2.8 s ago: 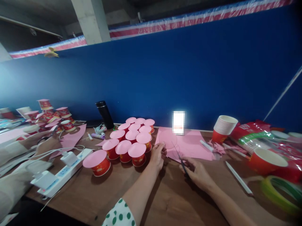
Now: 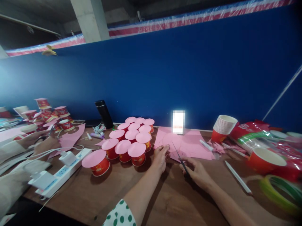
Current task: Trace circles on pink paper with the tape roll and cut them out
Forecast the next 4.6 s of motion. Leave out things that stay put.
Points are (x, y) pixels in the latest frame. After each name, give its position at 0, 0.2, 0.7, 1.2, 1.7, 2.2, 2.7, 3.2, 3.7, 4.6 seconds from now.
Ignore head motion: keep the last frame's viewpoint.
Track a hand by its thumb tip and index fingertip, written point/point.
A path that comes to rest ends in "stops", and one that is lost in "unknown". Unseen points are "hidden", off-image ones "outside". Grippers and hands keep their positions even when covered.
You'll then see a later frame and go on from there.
dark-handled scissors: (181, 160) (182, 161) (181, 161) (182, 162) (182, 161) (182, 161) (182, 162) (187, 161) (199, 152) (184, 161)
right hand: (180, 165)/(178, 159) (180, 165)/(178, 160) (181, 164)/(178, 160) (181, 164)/(178, 160) (181, 164)/(178, 160) (181, 165)/(178, 161) (180, 166)/(179, 162) (186, 163)/(185, 158) (198, 155)/(200, 148) (184, 164)/(180, 159)

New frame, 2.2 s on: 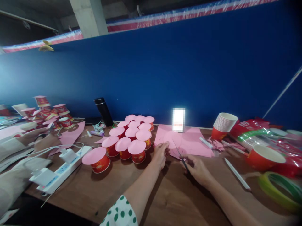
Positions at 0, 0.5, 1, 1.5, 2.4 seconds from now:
dark-handled scissors: (182, 158) (182, 159) (187, 158) (198, 149) (184, 158)
right hand: (181, 162)/(178, 158) (180, 163)/(178, 159) (186, 160)/(185, 155) (198, 152)/(200, 145) (184, 161)/(180, 156)

